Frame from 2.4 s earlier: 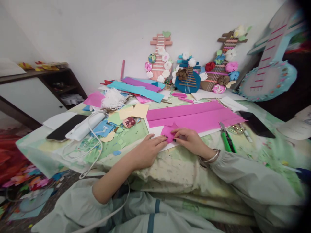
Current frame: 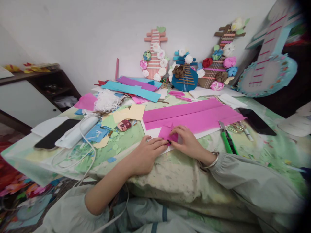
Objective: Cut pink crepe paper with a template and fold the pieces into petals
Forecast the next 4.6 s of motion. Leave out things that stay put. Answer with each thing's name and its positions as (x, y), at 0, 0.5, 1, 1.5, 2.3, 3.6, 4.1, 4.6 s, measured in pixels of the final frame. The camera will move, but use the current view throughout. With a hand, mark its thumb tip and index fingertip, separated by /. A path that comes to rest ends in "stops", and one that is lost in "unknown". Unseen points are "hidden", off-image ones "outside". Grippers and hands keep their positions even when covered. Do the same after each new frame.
small pink crepe paper piece: (167, 133) (167, 134) (168, 135) (168, 134) (169, 135) (158, 139) (160, 141) (161, 141)
left hand: (153, 158)/(169, 147) (153, 158)/(169, 148) (153, 158)/(169, 148) (157, 154)/(172, 148) (154, 156)/(167, 150) (153, 162)/(161, 152) (152, 162)/(162, 152) (155, 154)/(159, 144)
right hand: (172, 141)/(170, 137) (179, 141)/(173, 136) (181, 140)/(173, 134) (178, 141)/(174, 140) (180, 144)/(178, 146) (156, 136)/(156, 137) stops

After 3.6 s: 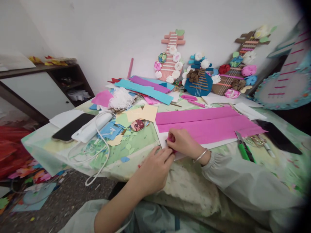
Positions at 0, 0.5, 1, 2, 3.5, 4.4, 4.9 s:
small pink crepe paper piece: (173, 144) (175, 146) (176, 146) (176, 140) (180, 149) stops
left hand: (167, 168)/(176, 158) (167, 168)/(177, 158) (170, 159)/(174, 149) (173, 167)/(173, 148) (177, 161)/(175, 156) (172, 152)/(173, 155) (172, 153)/(175, 149)
right hand: (170, 141)/(170, 141) (170, 139)/(170, 139) (169, 138)/(170, 139) (182, 154)/(174, 148) (193, 154)/(188, 155) (191, 149)/(191, 151) (190, 149)/(192, 151)

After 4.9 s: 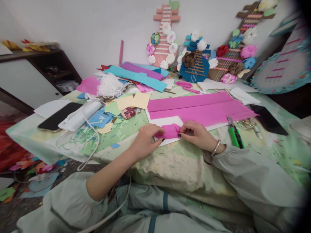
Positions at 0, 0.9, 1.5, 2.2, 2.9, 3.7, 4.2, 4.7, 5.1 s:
left hand: (162, 138)/(165, 134) (161, 141)/(166, 141) (162, 145)/(169, 140) (160, 145)/(166, 142) (156, 145)/(161, 145) (167, 136)/(162, 124) (167, 145)/(169, 146) (162, 146)/(163, 143) (159, 140)/(161, 140)
right hand: (180, 134)/(182, 136) (181, 134)/(182, 135) (181, 133)/(177, 134) (184, 136)/(179, 139) (192, 127)/(185, 132) (184, 145)/(172, 139) (191, 129)/(178, 123) (180, 143)/(178, 137) (181, 138)/(176, 139)

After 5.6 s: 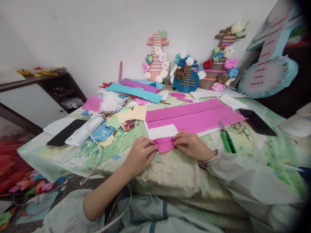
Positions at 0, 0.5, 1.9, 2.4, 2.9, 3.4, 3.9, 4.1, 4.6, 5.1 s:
small pink crepe paper piece: (164, 144) (164, 142) (166, 142) (166, 142) (165, 143) (166, 142) (169, 140) (171, 135) stops
left hand: (155, 149)/(159, 149) (154, 148)/(156, 150) (159, 148)/(163, 149) (159, 151)/(163, 151) (153, 152)/(157, 152) (151, 144)/(156, 143) (167, 137)/(166, 136) (170, 133)/(167, 131) (172, 139)/(174, 126) (170, 146)/(176, 133)
right hand: (176, 144)/(173, 147) (175, 143)/(175, 145) (173, 145)/(167, 148) (173, 148)/(170, 148) (182, 143)/(177, 148) (184, 139)/(178, 146) (179, 131)/(175, 127) (179, 132)/(174, 128) (181, 130)/(180, 130) (182, 131)/(181, 130)

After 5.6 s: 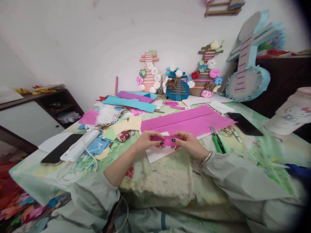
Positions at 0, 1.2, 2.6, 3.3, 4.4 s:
small pink crepe paper piece: (167, 140) (167, 139) (166, 136) (166, 137) (174, 144)
left hand: (165, 144)/(165, 139) (161, 140)/(164, 138) (160, 132)/(156, 129) (161, 133)/(158, 132) (177, 148)/(175, 147)

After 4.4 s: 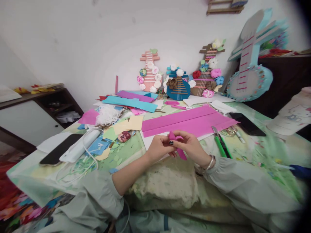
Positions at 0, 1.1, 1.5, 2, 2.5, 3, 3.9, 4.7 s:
small pink crepe paper piece: (177, 145) (179, 145) (171, 138) (171, 138) (172, 140) (172, 140) (171, 144) (169, 139)
left hand: (180, 148)/(178, 148) (183, 146)/(181, 151) (171, 133)/(169, 138) (169, 133)/(168, 137) (172, 137)/(171, 139) (171, 135)/(170, 139) (175, 143)/(173, 143) (164, 132)/(162, 133)
right hand: (171, 142)/(170, 137) (182, 129)/(174, 131) (175, 141)/(173, 142) (173, 144)/(173, 145) (173, 142)/(172, 146) (174, 142)/(173, 147) (171, 146)/(169, 151) (174, 143)/(175, 147)

